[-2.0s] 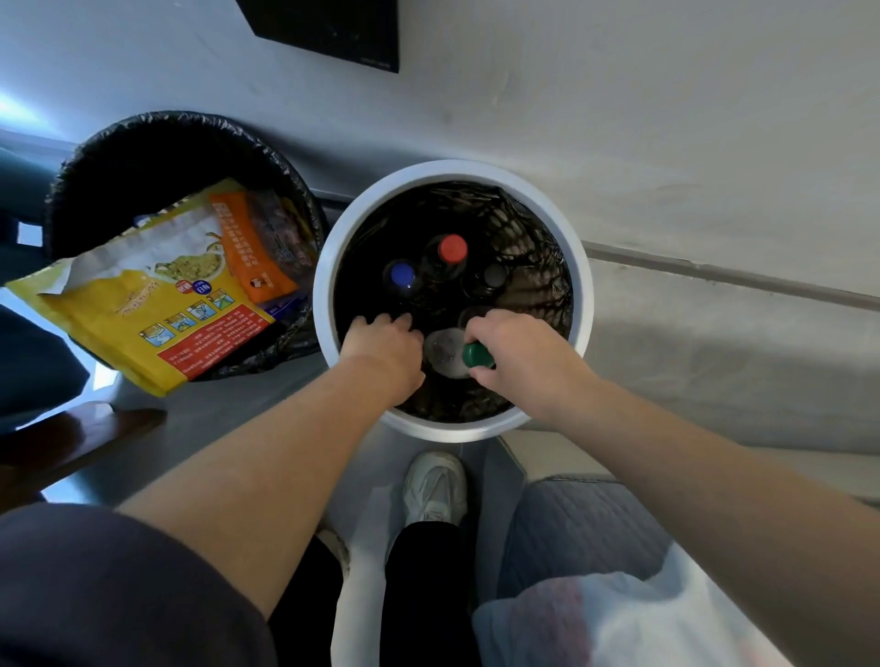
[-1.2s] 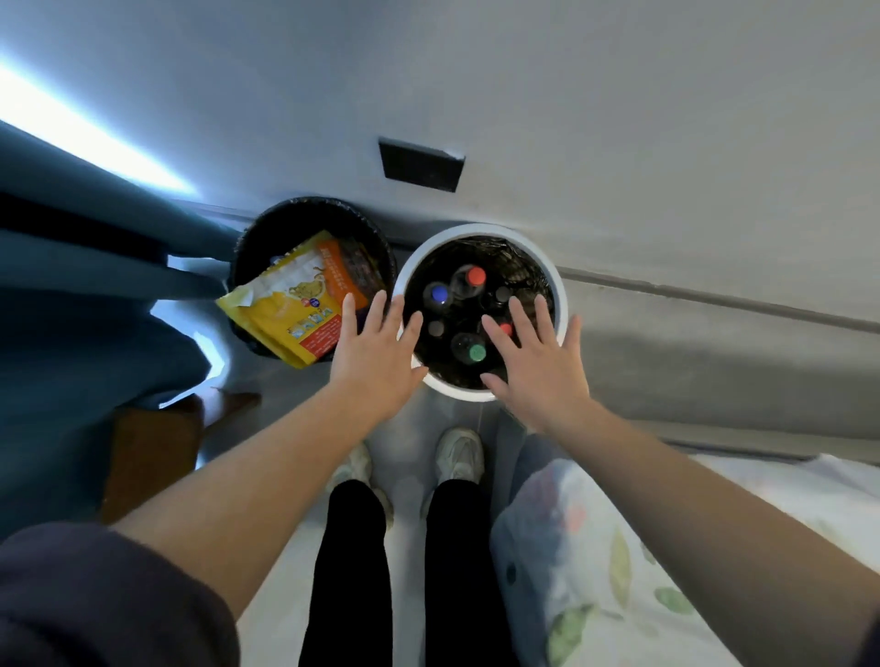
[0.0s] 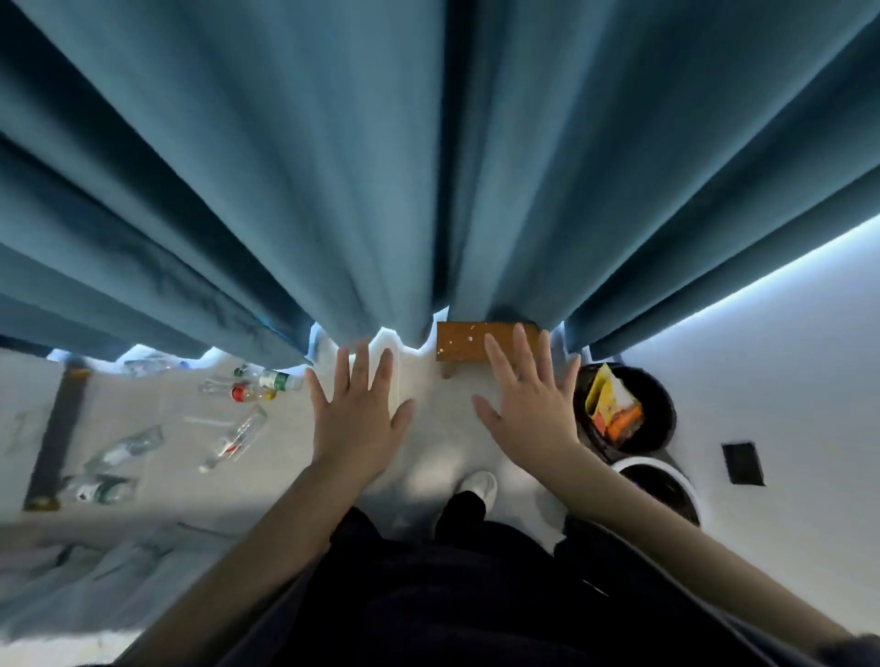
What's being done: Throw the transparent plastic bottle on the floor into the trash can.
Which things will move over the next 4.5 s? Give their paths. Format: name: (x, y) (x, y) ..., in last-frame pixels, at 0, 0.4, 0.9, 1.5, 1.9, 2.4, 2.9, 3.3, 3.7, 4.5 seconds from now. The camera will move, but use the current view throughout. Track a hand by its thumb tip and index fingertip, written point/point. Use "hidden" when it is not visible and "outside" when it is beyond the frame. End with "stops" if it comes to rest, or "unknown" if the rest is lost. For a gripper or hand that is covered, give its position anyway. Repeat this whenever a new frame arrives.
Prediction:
clear bottle with white cap and red-white label: (236, 439) (236, 439) (236, 439) (236, 439) (236, 439) (219, 440) (90, 429) outside (46, 306) (398, 349)
water bottle with green cap and white-green label: (271, 378) (271, 378) (271, 378) (271, 378) (271, 378) (253, 374) (146, 355) (32, 319) (124, 291) (515, 380)
left hand: (409, 393)/(384, 344) (141, 432)/(103, 392) (74, 437)/(39, 421) (212, 431)/(186, 419) (239, 439)/(212, 418) (223, 441)/(213, 424) (93, 433)/(66, 413) outside (53, 341)/(20, 306) (405, 404)/(395, 335)
right hand: (474, 389)/(492, 331) (194, 412)/(196, 348) (136, 398)/(123, 349) (237, 392)/(222, 373) (265, 388)/(253, 364) (253, 387)/(242, 358) (138, 371)/(125, 328) outside/(4, 280) (74, 333)/(103, 261) (462, 411)/(539, 364)

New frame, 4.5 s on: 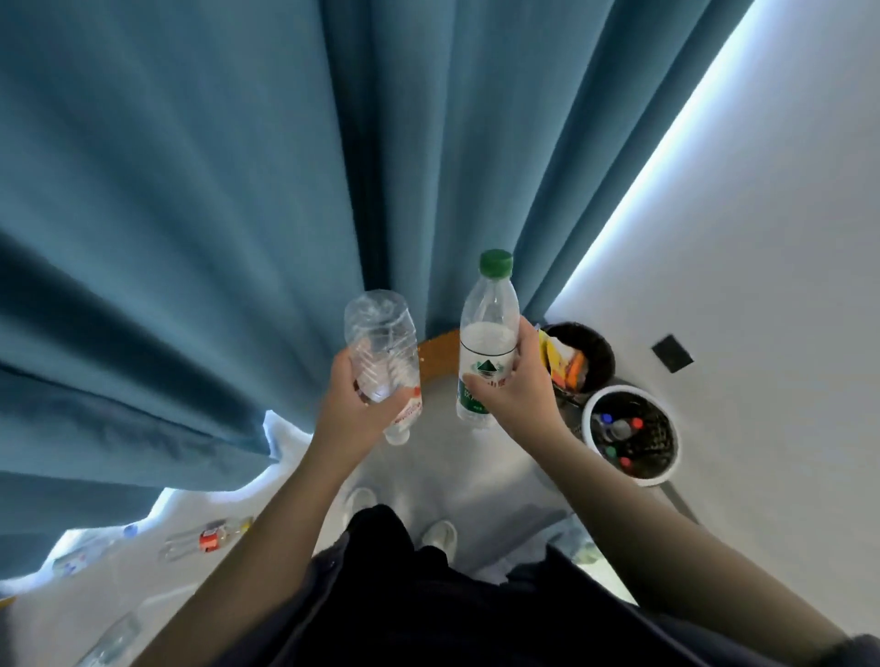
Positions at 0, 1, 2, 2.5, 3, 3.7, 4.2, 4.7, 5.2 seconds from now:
clear bottle with white cap and red-white label: (385, 360) (642, 267) (609, 378) (606, 379) (621, 388) (638, 434) (638, 419) (613, 399) (606, 420)
water bottle with green cap and white-green label: (488, 340) (730, 326) (637, 419) (620, 424) stops
left hand: (417, 394)/(377, 350) (643, 294)/(647, 257) (611, 390)/(607, 373) (609, 391)/(605, 375) (630, 392)/(618, 387) (616, 428)/(618, 425) (621, 429)/(623, 409) (611, 399)/(614, 395) (599, 432)/(599, 427)
right hand: (463, 380)/(500, 317) (701, 325)/(754, 317) (627, 418)/(649, 418) (619, 440)/(634, 433) (619, 424)/(620, 417) (666, 447)/(662, 437) (661, 408)/(660, 417) (615, 437)/(616, 440) (605, 453)/(616, 450)

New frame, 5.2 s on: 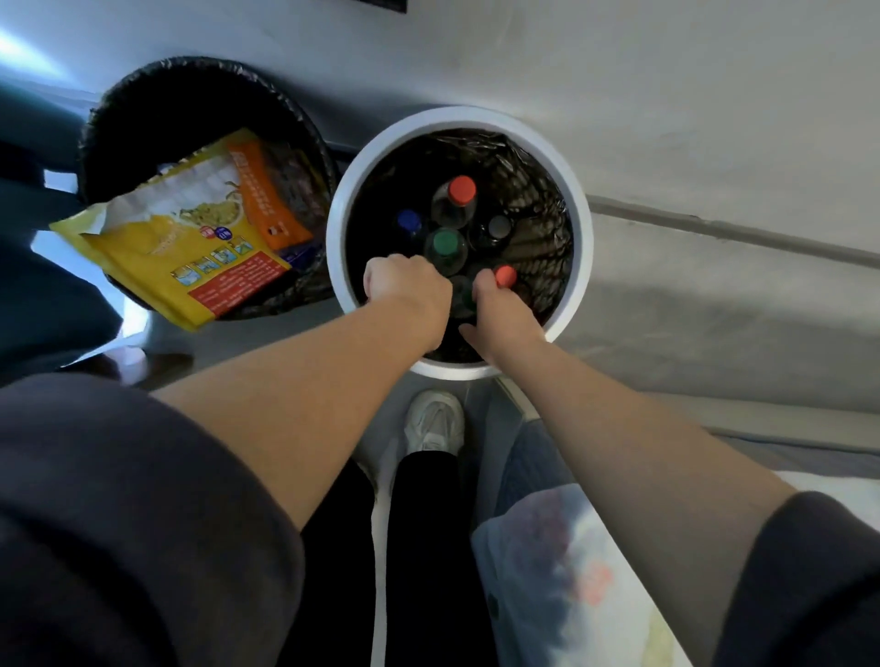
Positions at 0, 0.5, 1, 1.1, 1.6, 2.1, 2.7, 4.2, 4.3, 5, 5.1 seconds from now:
clear bottle with light green cap: (462, 297) (472, 300) (482, 317) stops
clear bottle with white cap and red-white label: (402, 307) (431, 316) (425, 332) stops
left hand: (419, 321)/(414, 297) (438, 354)/(445, 295) (425, 398)/(407, 283) (387, 480)/(351, 295) unknown
right hand: (466, 325)/(480, 293) (485, 306)/(490, 280) (527, 379)/(525, 295) (546, 442)/(545, 314) unknown

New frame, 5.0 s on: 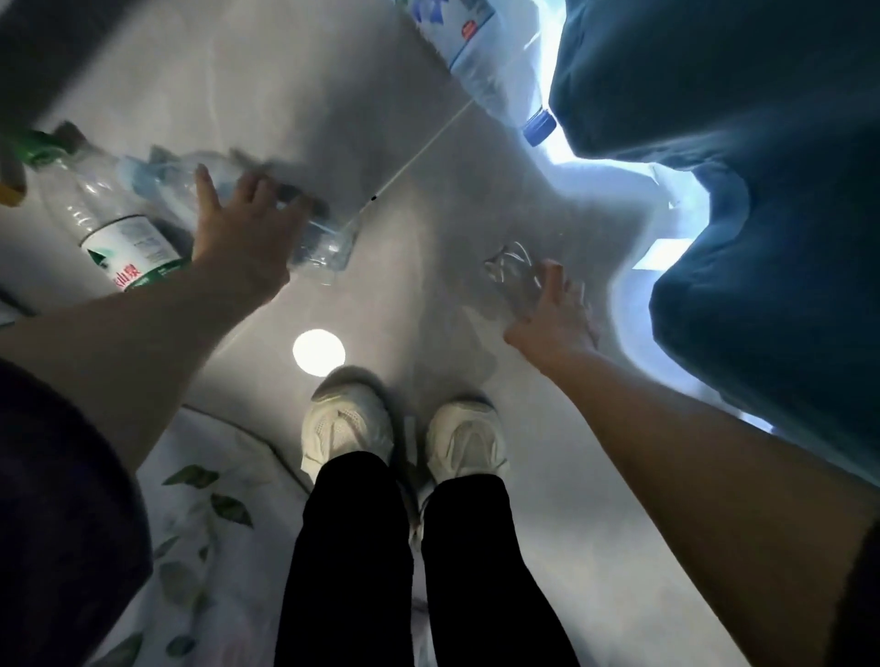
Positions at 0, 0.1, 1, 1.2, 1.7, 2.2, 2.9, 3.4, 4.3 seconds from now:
cola bottle with yellow cap and red label: (533, 309) (536, 313) hidden hidden hidden hidden hidden outside outside
pale blue bottle with light blue cap: (241, 209) (243, 205) hidden hidden hidden hidden hidden outside outside

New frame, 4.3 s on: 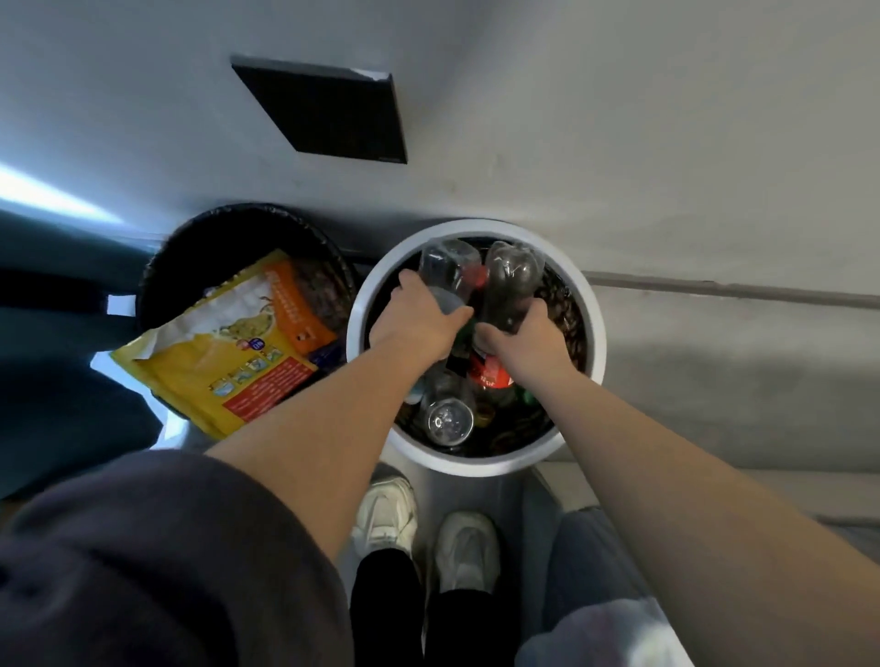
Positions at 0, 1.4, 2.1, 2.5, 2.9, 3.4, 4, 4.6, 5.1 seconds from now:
cola bottle with yellow cap and red label: (502, 323) (546, 390) (523, 367) stops
pale blue bottle with light blue cap: (439, 309) (431, 321) (433, 322) (428, 344) stops
left hand: (468, 306)/(413, 278) (454, 326)/(404, 309) (425, 348)/(382, 301) outside unknown
right hand: (478, 322)/(520, 303) (516, 334)/(569, 299) (517, 331)/(560, 276) outside/(715, 373) unknown

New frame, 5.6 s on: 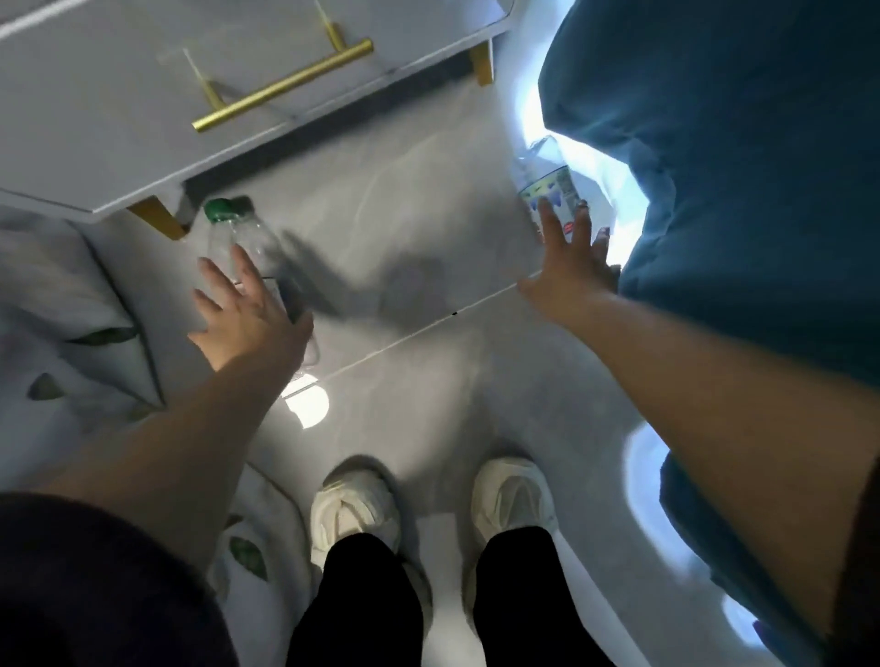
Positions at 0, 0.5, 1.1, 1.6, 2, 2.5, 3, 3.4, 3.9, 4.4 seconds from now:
water bottle with green cap and white-green label: (259, 282) (292, 292) hidden hidden hidden hidden hidden hidden hidden outside
clear bottle with blue cap and colorful label: (557, 209) (552, 229) hidden hidden hidden hidden hidden hidden hidden outside
left hand: (313, 311)/(234, 243) (335, 324)/(248, 219) unknown
right hand: (523, 276)/(546, 199) (534, 275)/(565, 167) unknown

